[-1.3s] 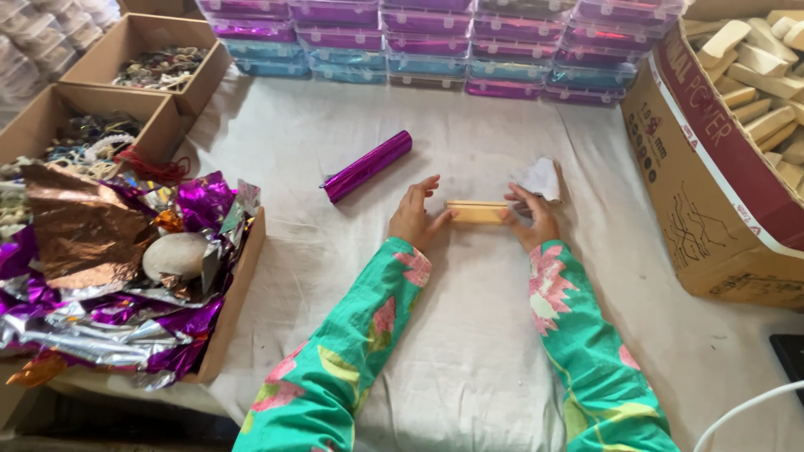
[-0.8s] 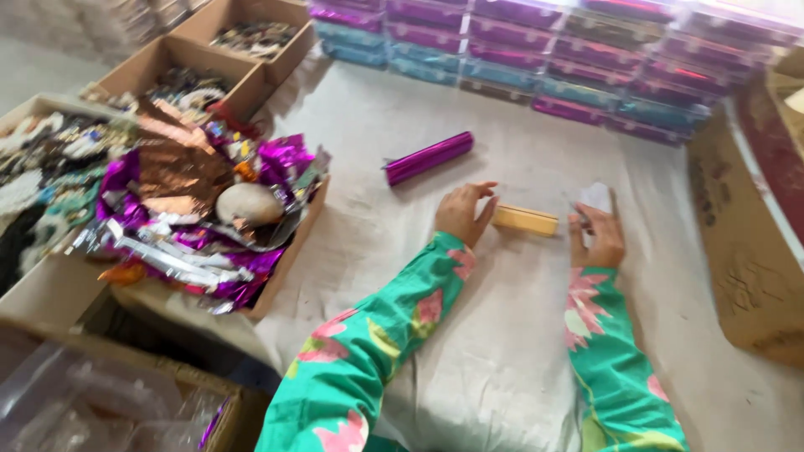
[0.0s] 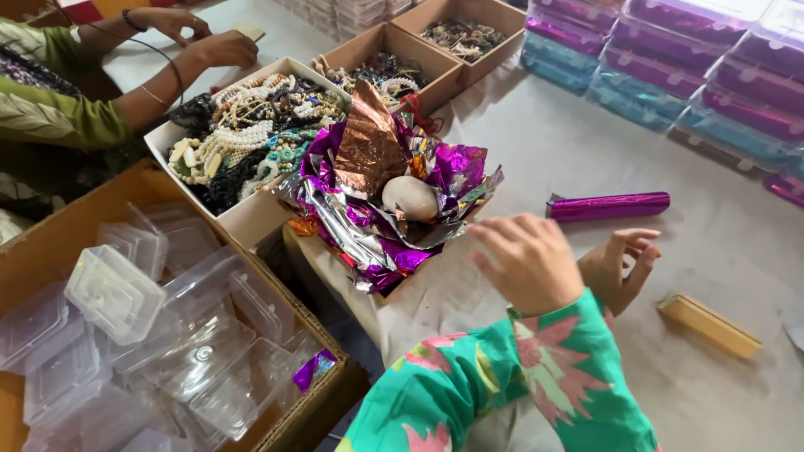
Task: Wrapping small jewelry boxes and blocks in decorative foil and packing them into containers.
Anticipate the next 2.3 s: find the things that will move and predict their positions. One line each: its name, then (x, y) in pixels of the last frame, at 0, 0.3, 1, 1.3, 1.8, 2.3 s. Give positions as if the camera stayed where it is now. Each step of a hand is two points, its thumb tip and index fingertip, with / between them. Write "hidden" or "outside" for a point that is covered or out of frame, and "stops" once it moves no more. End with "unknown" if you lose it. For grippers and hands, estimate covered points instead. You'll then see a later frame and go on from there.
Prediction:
smooth oval stone: (410, 197) (410, 197) (408, 197) (404, 198) (405, 184) (402, 181)
purple and silver foil sheet: (459, 169) (459, 169) (459, 169) (431, 159) (446, 176) (497, 123)
left hand: (637, 233)/(630, 217) (663, 192)/(661, 161) (399, 221)/(406, 177) (396, 221)/(400, 179) (397, 208)/(407, 165) (397, 209)/(403, 166)
right hand: (475, 252)/(474, 222) (622, 192)/(634, 178) (454, 171)/(440, 162) (422, 190)/(422, 179) (447, 171)/(442, 168) (534, 137)/(535, 122)

